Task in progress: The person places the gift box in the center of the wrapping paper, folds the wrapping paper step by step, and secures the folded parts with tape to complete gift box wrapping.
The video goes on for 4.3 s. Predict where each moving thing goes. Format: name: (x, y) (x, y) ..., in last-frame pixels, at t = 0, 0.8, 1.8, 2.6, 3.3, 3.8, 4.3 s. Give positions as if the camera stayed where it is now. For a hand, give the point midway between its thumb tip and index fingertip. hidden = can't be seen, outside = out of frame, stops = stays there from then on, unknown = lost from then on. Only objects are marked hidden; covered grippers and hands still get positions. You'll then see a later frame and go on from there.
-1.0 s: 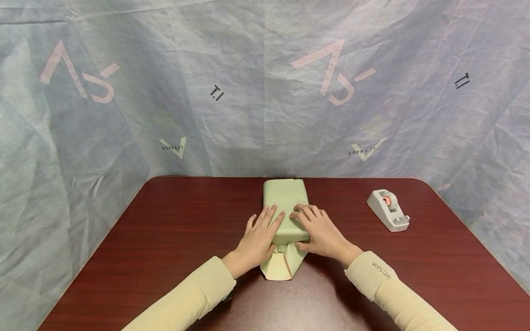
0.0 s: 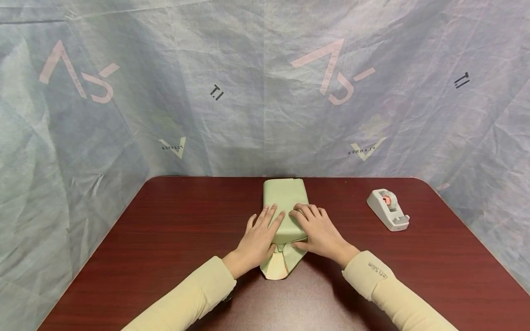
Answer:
right hand: (292, 230) (290, 230) (294, 230) (304, 230) stops

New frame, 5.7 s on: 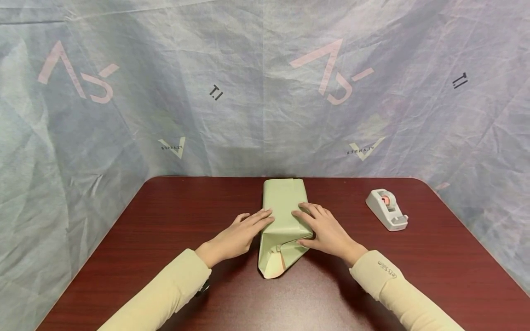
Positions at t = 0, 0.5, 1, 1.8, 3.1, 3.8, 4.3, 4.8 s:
left hand: (265, 228) (270, 233) (274, 228) (276, 228) (280, 227) stops

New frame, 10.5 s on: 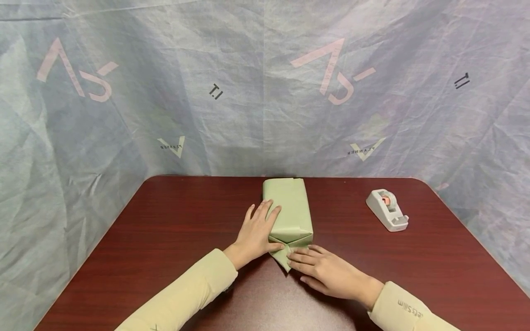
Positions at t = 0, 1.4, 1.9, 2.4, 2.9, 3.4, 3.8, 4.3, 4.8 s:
right hand: (295, 271) (295, 284) (293, 286) (295, 272) (299, 263) (301, 242) (300, 240) stops

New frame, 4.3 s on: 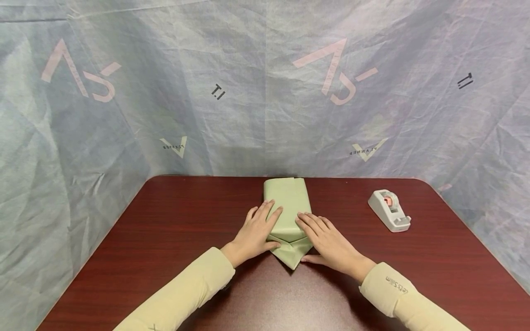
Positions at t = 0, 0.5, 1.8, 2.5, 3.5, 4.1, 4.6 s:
right hand: (300, 241) (300, 239) (298, 233) (296, 231) stops

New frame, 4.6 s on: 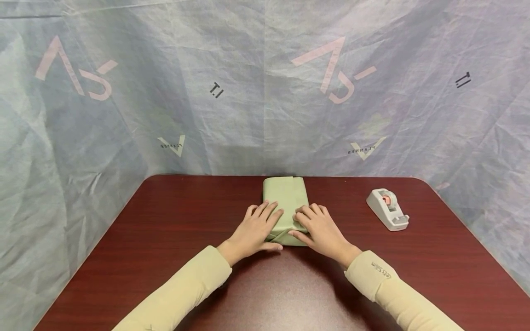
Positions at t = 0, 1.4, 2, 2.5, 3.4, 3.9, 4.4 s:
right hand: (293, 228) (305, 230) (304, 229) (299, 225) (302, 219) (360, 199) (402, 213)

